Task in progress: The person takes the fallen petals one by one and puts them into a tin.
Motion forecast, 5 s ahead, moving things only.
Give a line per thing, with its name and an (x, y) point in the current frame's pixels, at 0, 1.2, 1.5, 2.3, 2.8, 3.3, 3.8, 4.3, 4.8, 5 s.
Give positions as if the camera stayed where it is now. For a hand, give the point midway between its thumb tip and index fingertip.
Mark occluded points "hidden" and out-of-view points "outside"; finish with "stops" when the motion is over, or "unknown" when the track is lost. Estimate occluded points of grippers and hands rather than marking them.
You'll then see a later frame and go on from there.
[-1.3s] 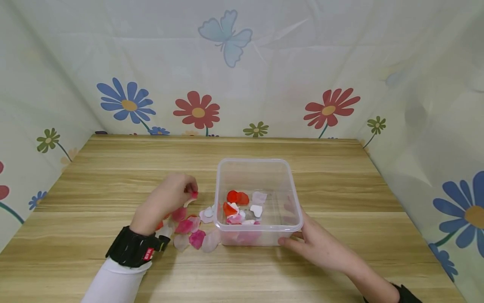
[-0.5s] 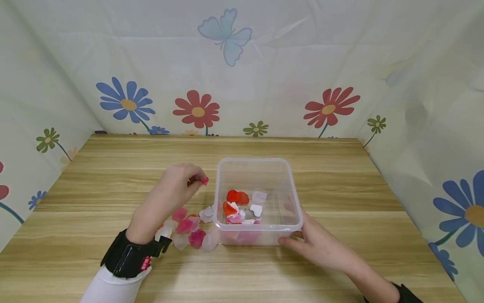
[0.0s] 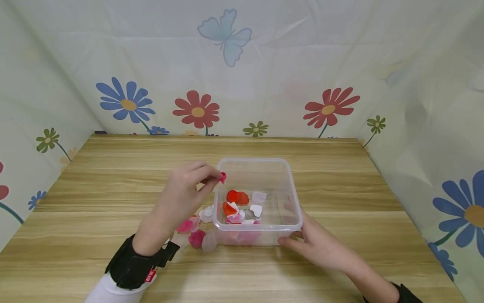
white petal: (209, 210) (209, 210) (209, 210) (209, 210) (209, 209) (209, 207) (207, 207) (206, 206) (206, 197) (206, 192)
left hand: (226, 182) (235, 187) (219, 173) (220, 199) (224, 204) (221, 206) (215, 205) (214, 201) (212, 193) (212, 191)

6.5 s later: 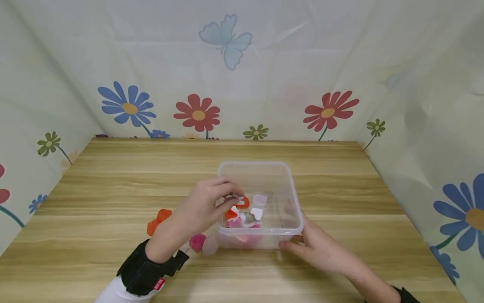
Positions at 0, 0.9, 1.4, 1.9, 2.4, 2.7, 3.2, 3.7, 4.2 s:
white petal: (240, 201) (229, 223) stops
pale lilac petal: (202, 214) (202, 214) (202, 214) (203, 212) (202, 214) (202, 211) (204, 197) (212, 182) (232, 195)
left hand: (245, 200) (218, 179) (212, 203) (212, 208) (211, 208) (209, 205) (210, 194) (216, 181) (235, 193)

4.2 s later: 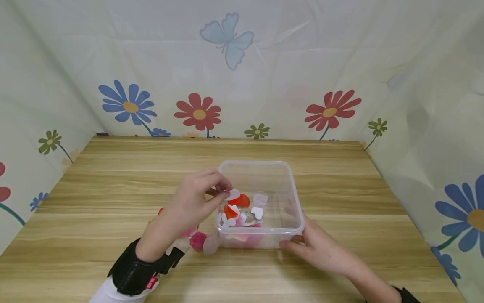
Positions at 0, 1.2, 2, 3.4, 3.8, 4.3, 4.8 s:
pale lilac petal: (233, 194) (231, 222) stops
pale pink petal: (215, 238) (215, 238) (214, 238) (208, 224) (206, 216) (205, 195) (214, 189)
left hand: (235, 193) (213, 198) (221, 228) (212, 216) (210, 209) (210, 190) (219, 184)

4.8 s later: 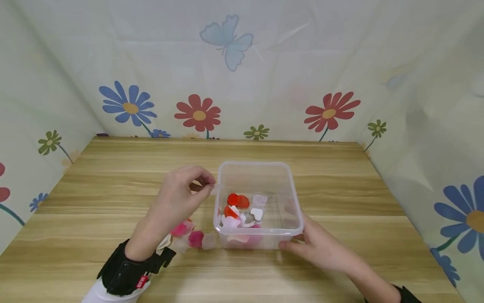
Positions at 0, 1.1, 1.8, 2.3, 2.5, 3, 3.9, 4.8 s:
pale pink petal: (214, 189) (240, 202) (232, 215) stops
pale pink petal: (209, 242) (209, 242) (209, 242) (209, 242) (209, 242) (209, 242) (205, 236) (202, 221)
left hand: (219, 185) (244, 199) (239, 195) (218, 190) (215, 199) (217, 226) (216, 229) (212, 212)

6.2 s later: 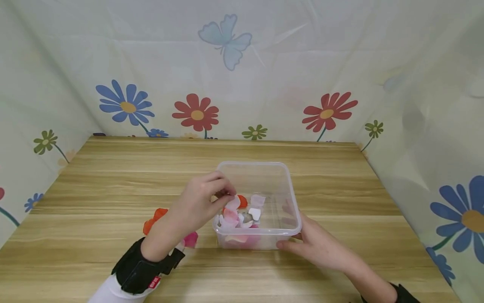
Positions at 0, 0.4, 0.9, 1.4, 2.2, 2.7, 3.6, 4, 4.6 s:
pale pink petal: (233, 203) (238, 220) stops
orange-red petal: (161, 214) (161, 214) (161, 214) (161, 214) (161, 214) (163, 214) (169, 200) (172, 196) (181, 189)
orange-red petal: (149, 226) (149, 226) (149, 226) (149, 226) (149, 226) (149, 226) (161, 213) (167, 212) (166, 221)
left hand: (239, 197) (238, 196) (220, 185) (193, 187) (172, 208) (171, 209) (178, 197) (181, 192) (190, 189)

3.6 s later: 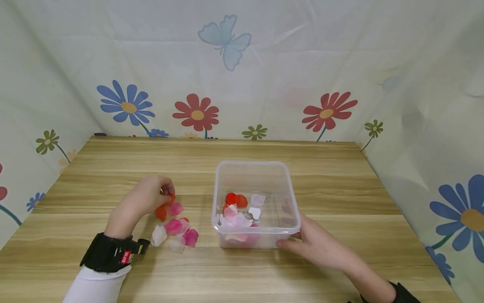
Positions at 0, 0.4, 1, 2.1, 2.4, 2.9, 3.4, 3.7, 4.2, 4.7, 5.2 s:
orange-red petal: (169, 199) (172, 195) (182, 188) (224, 192) (231, 199) hidden hidden hidden hidden hidden hidden
orange-red petal: (161, 212) (167, 211) (166, 220) (166, 220) (166, 220) (166, 220) (166, 220) (166, 220) (166, 220) (166, 220) (172, 214)
left hand: (178, 196) (182, 192) (190, 188) (231, 193) (238, 200) (235, 197) (201, 179) (191, 187) (186, 200) (186, 205) (189, 197)

